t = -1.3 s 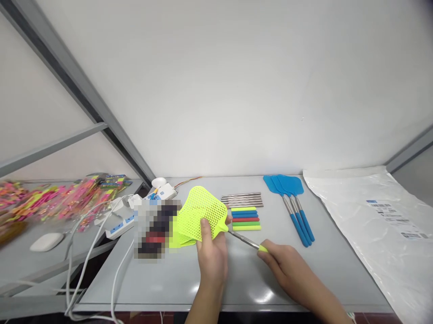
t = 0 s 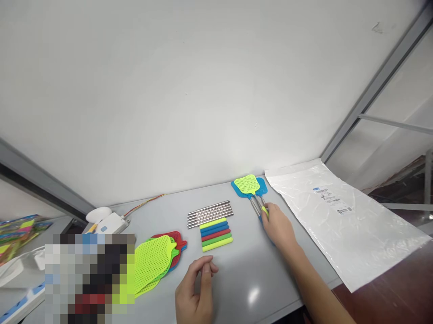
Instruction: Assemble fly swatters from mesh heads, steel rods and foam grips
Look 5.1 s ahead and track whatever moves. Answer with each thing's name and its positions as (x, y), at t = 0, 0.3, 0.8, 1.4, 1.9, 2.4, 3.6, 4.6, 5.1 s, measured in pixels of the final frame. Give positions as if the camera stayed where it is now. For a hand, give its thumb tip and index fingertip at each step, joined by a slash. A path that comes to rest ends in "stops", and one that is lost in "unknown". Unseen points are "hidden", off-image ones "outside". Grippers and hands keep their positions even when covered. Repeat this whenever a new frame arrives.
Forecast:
telescopic steel rod: hidden hidden hidden hidden hidden hidden (249, 202) (253, 234) (256, 245)
neon yellow foam grip: (217, 245) (217, 245) (217, 245) (217, 245) (217, 245) (217, 245) (230, 270) (229, 262) (230, 263)
left hand: (209, 265)/(211, 261) (207, 265)/(210, 261) (206, 265)/(207, 261) (192, 266)/(195, 260) (161, 279)/(159, 264) (179, 252)/(183, 243) (222, 265)/(222, 261) (229, 256)/(229, 259) (237, 260)/(235, 274)
right hand: (265, 211)/(264, 209) (264, 212)/(263, 211) (266, 216)/(265, 215) (248, 229)/(245, 224) (219, 276)/(217, 272) (207, 213)/(207, 214) (248, 203)/(250, 202) (250, 222)/(249, 223) (268, 220)/(262, 237)

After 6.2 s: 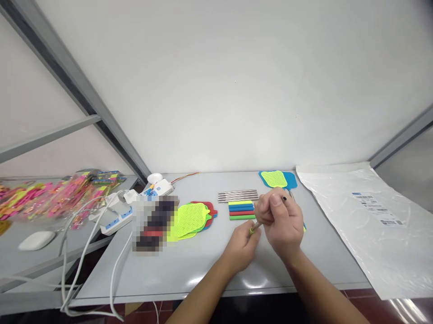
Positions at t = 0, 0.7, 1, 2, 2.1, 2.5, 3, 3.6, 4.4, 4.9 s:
telescopic steel rod: (268, 215) (267, 215) (270, 216) (267, 213) (269, 213) (257, 220) (245, 229) (242, 232) (245, 216) (195, 223)
neon yellow foam grip: (251, 232) (251, 233) (252, 232) (246, 233) (247, 235) (233, 237) (224, 244) (224, 246) (229, 241) (192, 248)
left hand: (260, 230)/(258, 238) (261, 229)/(260, 238) (261, 230)/(259, 240) (253, 230)/(252, 234) (237, 223)/(249, 231) (211, 211)/(230, 219) (207, 215)/(226, 224) (209, 214)/(228, 225) (226, 253)/(221, 270) (199, 237)/(205, 245)
right hand: (273, 196)/(265, 212) (273, 194)/(266, 211) (274, 198)/(268, 214) (272, 195)/(264, 208) (278, 191)/(272, 206) (267, 198)/(264, 223) (241, 209)/(244, 236) (238, 213)/(240, 238) (255, 190)/(253, 208) (192, 209)/(183, 215)

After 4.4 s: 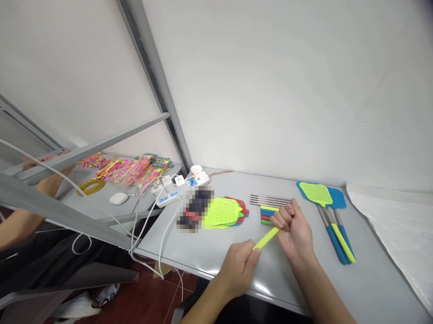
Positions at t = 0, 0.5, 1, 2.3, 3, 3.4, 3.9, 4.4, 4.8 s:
telescopic steel rod: (284, 221) (234, 214) (189, 224) (275, 210) (277, 212) (287, 221) (289, 222) (301, 223) (299, 222)
neon yellow foam grip: (265, 239) (231, 235) (200, 261) hidden hidden (279, 252) (280, 256) (282, 262) (279, 271)
neon yellow mesh swatter head: (224, 211) (224, 211) (225, 213) (295, 181) (294, 183) (300, 183) (315, 182) (332, 183) (333, 184)
left hand: (259, 250)/(252, 264) (237, 227)/(240, 237) (195, 231)/(204, 233) (275, 214)/(277, 232) (277, 217)/(279, 235) (282, 218)/(288, 245) (294, 227)/(289, 245) (298, 231)/(303, 252) (300, 234)/(294, 247)
right hand: (299, 197)/(294, 215) (234, 201)/(224, 204) (221, 228)/(217, 223) (313, 185)/(313, 181) (310, 187)/(312, 181) (320, 184)/(316, 180) (338, 186)/(331, 181) (358, 188)/(355, 177) (361, 191)/(360, 185)

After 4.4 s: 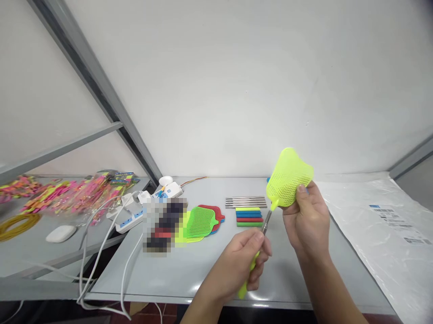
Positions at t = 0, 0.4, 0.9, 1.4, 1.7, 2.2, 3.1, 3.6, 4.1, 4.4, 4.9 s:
telescopic steel rod: (265, 224) (263, 223) (263, 224) (259, 228) (259, 228) (254, 230) (238, 233) (226, 229) (218, 241) (214, 231) (208, 228)
neon yellow foam grip: (250, 269) (247, 279) (244, 293) (236, 296) (237, 299) (237, 291) (237, 278) (242, 243) (240, 251) (245, 245) (245, 239)
neon yellow mesh swatter head: (289, 179) (289, 180) (284, 181) (273, 185) (271, 187) (269, 190) (241, 187) (191, 201) (161, 213) (146, 206) (123, 206)
left hand: (262, 233)/(268, 253) (265, 236)/(262, 250) (261, 236)/(265, 251) (256, 236)/(264, 249) (256, 236)/(264, 250) (252, 233)/(258, 249) (238, 230)/(245, 241) (216, 224)/(226, 217) (191, 228)/(201, 226) (184, 220)/(195, 218) (184, 219)/(195, 222)
right hand: (304, 183)/(301, 173) (305, 186)/(305, 180) (299, 185)/(298, 180) (278, 189)/(281, 182) (275, 193)/(271, 202) (269, 201)/(275, 227) (259, 214)/(251, 219) (234, 241)/(236, 251) (235, 255)/(243, 266) (240, 247)/(248, 258) (242, 241)/(252, 253)

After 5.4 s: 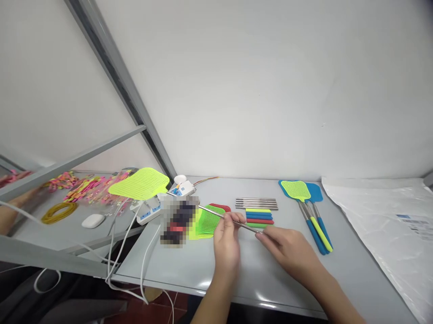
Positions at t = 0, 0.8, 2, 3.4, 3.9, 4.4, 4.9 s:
telescopic steel rod: (215, 212) (203, 201) (220, 189) (229, 210) (243, 218) (266, 220) (269, 223)
neon yellow foam grip: (261, 234) (271, 232) (320, 233) (312, 242) (330, 246) (305, 239) (286, 235)
neon yellow mesh swatter head: (141, 184) (111, 160) (133, 147) (139, 176) (155, 187) (206, 191) (234, 195)
left hand: (232, 216)/(243, 222) (232, 210)/(243, 218) (235, 190)/(244, 195) (172, 188)/(186, 186) (159, 190)/(173, 188) (234, 201)/(248, 207) (253, 206)/(270, 210)
right hand: (260, 235)/(272, 249) (269, 234)/(273, 242) (309, 231)/(315, 237) (307, 244)/(309, 245) (326, 249)/(326, 247) (296, 242)/(300, 248) (279, 234)/(280, 242)

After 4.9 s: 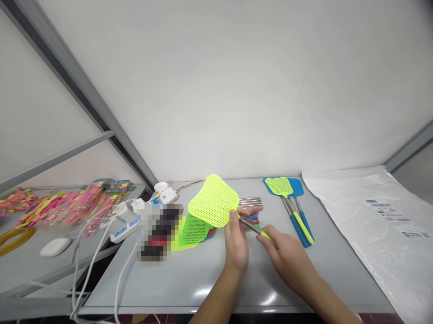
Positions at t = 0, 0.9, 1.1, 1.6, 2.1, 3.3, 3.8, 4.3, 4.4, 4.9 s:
telescopic steel rod: (250, 226) (294, 200) (295, 200) (293, 199) (293, 199) (298, 200) (300, 201) (299, 202) (299, 201) (296, 199)
neon yellow foam grip: (267, 237) (301, 212) (302, 213) (304, 217) (304, 217) (305, 217) (306, 218) (304, 217) (304, 214) (302, 213)
neon yellow mesh swatter head: (214, 201) (287, 179) (283, 181) (284, 180) (284, 180) (291, 181) stops
left hand: (232, 210)/(249, 213) (263, 237)/(269, 242) (262, 237)/(268, 242) (261, 234)/(266, 242) (294, 248)/(297, 228) (308, 241)/(303, 220) (309, 239)/(308, 224) (293, 236)/(294, 223) (294, 235)/(296, 223) (298, 229)/(296, 219)
right hand: (260, 236)/(262, 244) (299, 203)/(299, 207) (299, 206)/(297, 208) (318, 219)/(311, 217) (308, 240)/(308, 223) (317, 246)/(306, 226) (317, 248)/(308, 229) (307, 224)/(304, 215) (304, 215)/(302, 209) (292, 206)/(293, 208)

